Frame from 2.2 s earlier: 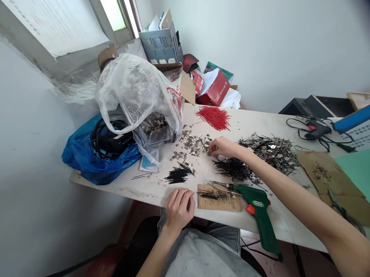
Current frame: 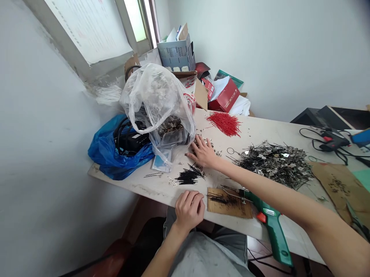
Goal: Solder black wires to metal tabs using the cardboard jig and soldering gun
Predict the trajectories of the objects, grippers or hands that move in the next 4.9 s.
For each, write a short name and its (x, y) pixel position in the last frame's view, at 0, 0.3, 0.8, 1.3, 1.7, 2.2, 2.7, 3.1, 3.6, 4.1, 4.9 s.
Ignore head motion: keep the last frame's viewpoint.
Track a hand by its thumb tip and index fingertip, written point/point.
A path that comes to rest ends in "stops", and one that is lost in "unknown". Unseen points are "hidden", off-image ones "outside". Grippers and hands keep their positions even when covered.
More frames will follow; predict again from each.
right hand: (187, 154)/(191, 142) (184, 158)/(185, 150) (180, 162)/(181, 157) (192, 157)/(192, 153) (198, 171)/(198, 166) (197, 170)/(199, 166) (198, 168)/(200, 165) (201, 164)/(203, 162) (203, 164)/(205, 161) (203, 177)/(205, 177) (199, 155)/(200, 152)

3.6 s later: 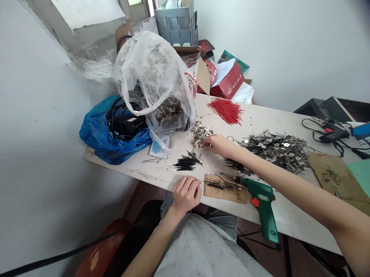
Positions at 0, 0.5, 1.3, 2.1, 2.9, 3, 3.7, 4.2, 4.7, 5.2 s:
right hand: (201, 151)/(203, 148) (201, 164)/(203, 164) (197, 142)/(198, 139) (196, 153)/(197, 149) (195, 153)/(197, 150) (196, 149)/(198, 146) (193, 134)/(190, 124) (187, 132)/(186, 123) (191, 124)/(192, 115) (195, 124)/(195, 116)

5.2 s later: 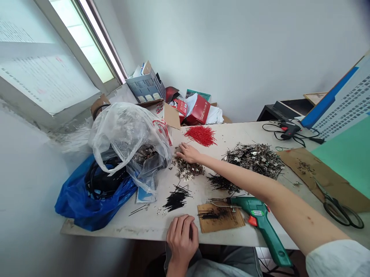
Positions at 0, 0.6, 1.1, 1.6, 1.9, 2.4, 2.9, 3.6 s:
left hand: (189, 221)/(195, 220) (190, 222)/(195, 222) (191, 219)/(196, 219) (192, 219)/(196, 219) (192, 220)/(197, 219) (192, 220)/(197, 219) (193, 220)/(197, 219) (216, 221)/(205, 203)
right hand: (177, 157)/(176, 150) (173, 160)/(171, 152) (172, 163)/(171, 157) (173, 172)/(171, 165) (175, 176)/(171, 168) (175, 181)/(169, 174) (181, 177)/(176, 171) (260, 226)/(267, 219)

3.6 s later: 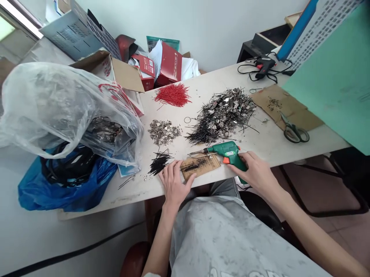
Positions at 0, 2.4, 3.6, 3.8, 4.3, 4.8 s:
green soldering gun: (230, 153) (278, 137) (280, 131) stops
left hand: (194, 172)/(183, 161) (167, 146)/(167, 143) (161, 145)/(163, 136) (162, 145)/(163, 135) (166, 144)/(163, 139) (169, 143)/(164, 140)
right hand: (229, 165)/(236, 158) (284, 135)/(271, 140) (283, 136)/(271, 137) (282, 136)/(270, 137) (280, 136)/(268, 137) (279, 137)/(268, 137)

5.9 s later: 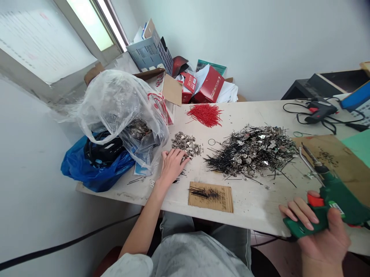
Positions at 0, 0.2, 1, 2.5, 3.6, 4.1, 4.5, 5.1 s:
pinch of small silver metal tabs: hidden hidden (190, 156) (190, 157) (221, 192) (219, 193) (222, 192) (227, 187)
left hand: (188, 159)/(186, 157) (188, 159)/(187, 157) (191, 158)/(186, 157) (190, 158)/(187, 161) (225, 199)/(219, 191) (223, 198)/(218, 190) (227, 193)/(221, 191) (230, 188)/(226, 187)

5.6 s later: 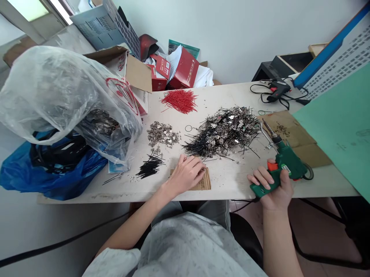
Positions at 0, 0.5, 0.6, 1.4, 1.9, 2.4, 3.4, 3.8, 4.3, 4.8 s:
pinch of small silver metal tabs: (203, 169) (194, 178) (195, 177) (203, 176) (203, 174) (200, 174) stops
left hand: (204, 171)/(203, 170) (197, 176)/(195, 175) (198, 176)/(196, 175) (206, 177)/(202, 178) (206, 174)/(202, 175) (201, 174)/(198, 176) (202, 179)/(202, 181) (205, 178)/(203, 180) (205, 177)/(203, 180) (193, 172)/(191, 175)

